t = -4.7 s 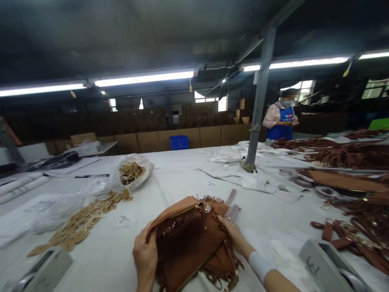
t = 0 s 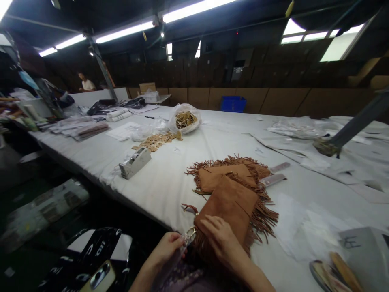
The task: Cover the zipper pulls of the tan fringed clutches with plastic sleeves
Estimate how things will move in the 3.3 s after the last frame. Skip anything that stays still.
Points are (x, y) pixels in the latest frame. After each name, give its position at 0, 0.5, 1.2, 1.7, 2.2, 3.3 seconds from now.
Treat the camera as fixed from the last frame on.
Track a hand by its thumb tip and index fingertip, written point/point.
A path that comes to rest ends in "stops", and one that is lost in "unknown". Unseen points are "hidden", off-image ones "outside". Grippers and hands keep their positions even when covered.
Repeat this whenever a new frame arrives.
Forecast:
long plastic strap sleeve: (181, 250) (179, 252) (187, 244) (195, 243) (179, 258) (176, 264)
left hand: (187, 235)/(187, 245) (189, 240)/(186, 243) (189, 247)/(187, 253) (199, 227)/(199, 231) (193, 225)/(190, 228) (196, 236)/(194, 244)
right hand: (211, 233)/(201, 222) (196, 233)/(193, 233) (197, 235)/(197, 236) (203, 237)/(195, 214) (194, 227)/(189, 225) (199, 229)/(194, 220)

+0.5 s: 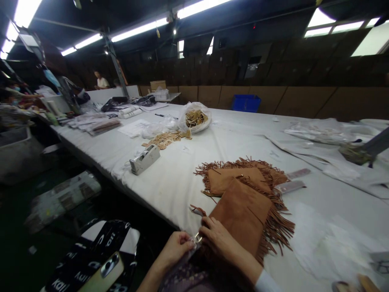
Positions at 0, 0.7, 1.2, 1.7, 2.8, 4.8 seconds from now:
long plastic strap sleeve: (185, 253) (194, 246) (203, 246) (186, 260) (182, 266) hidden
left hand: (196, 242)/(193, 245) (196, 250)/(194, 255) (207, 230)/(207, 234) (201, 227)/(198, 231) (205, 240)/(202, 248) (201, 239)/(195, 240)
right hand: (204, 236)/(201, 236) (205, 239)/(205, 239) (211, 241)/(203, 216) (202, 230)/(197, 227) (208, 232)/(202, 222) (202, 246)/(201, 249)

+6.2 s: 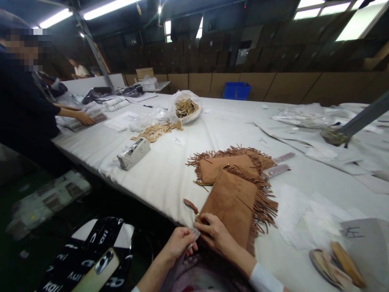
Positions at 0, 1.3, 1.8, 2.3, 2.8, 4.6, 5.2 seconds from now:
tan fringed clutch: (231, 208) (226, 217) (226, 217) (226, 217) (226, 217) (226, 217) (228, 213)
long plastic strap sleeve: (187, 247) hidden hidden (202, 244) (192, 242) (199, 249) (195, 243)
piece of clear tape: hidden hidden outside outside (195, 237) hidden hidden
right hand: (201, 231)/(195, 230) outside outside outside (195, 238)/(191, 248) (198, 241)/(199, 259) (198, 235)/(201, 219)

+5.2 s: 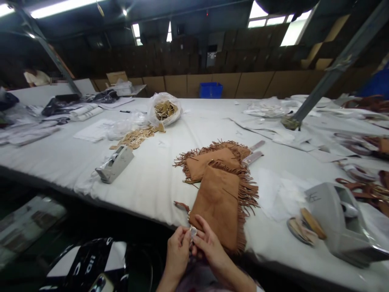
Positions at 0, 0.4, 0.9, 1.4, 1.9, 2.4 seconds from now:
tan fringed clutch: (218, 204) (216, 197) (218, 191) (217, 193) (216, 194) (218, 200)
long plastic strap sleeve: (191, 240) (178, 257) (167, 257) (178, 242) (178, 242) hidden
left hand: (192, 230)/(193, 236) (187, 233)/(188, 232) (159, 259)/(174, 272) (179, 209)/(177, 198) (184, 198)/(186, 201) (195, 222)/(203, 219)
right hand: (193, 232)/(194, 216) (188, 208)/(191, 199) (187, 205)/(189, 198) (209, 220)/(208, 207) (210, 223)/(207, 210) (194, 209)/(196, 224)

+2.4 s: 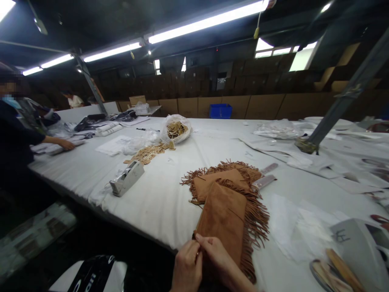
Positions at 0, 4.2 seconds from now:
tan fringed clutch: (224, 225) (215, 231)
left hand: (198, 249)/(206, 246) (190, 222)/(190, 227)
right hand: (197, 233)/(199, 251) (259, 221)/(256, 225)

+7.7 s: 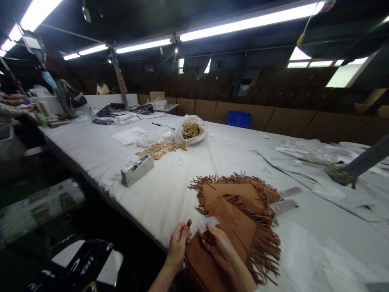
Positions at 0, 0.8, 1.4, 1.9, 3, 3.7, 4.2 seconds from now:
tan fringed clutch: (227, 238) (227, 237) (228, 238) (228, 237) (224, 253) (218, 256) (224, 252)
small clear plastic sleeve: (208, 224) (204, 223) (204, 222) (195, 222) (175, 274) (177, 271) (178, 274)
left hand: (188, 225)/(190, 233) (190, 229)/(191, 236) (193, 231)/(195, 235) (190, 235)/(186, 220) (178, 268)/(178, 283) (180, 265)/(179, 274) (185, 262)/(185, 274)
right hand: (207, 222)/(206, 226) (205, 220)/(205, 224) (201, 220)/(201, 227) (193, 226)/(192, 232) (184, 274)/(177, 261) (235, 255)/(233, 239) (189, 276)/(183, 260)

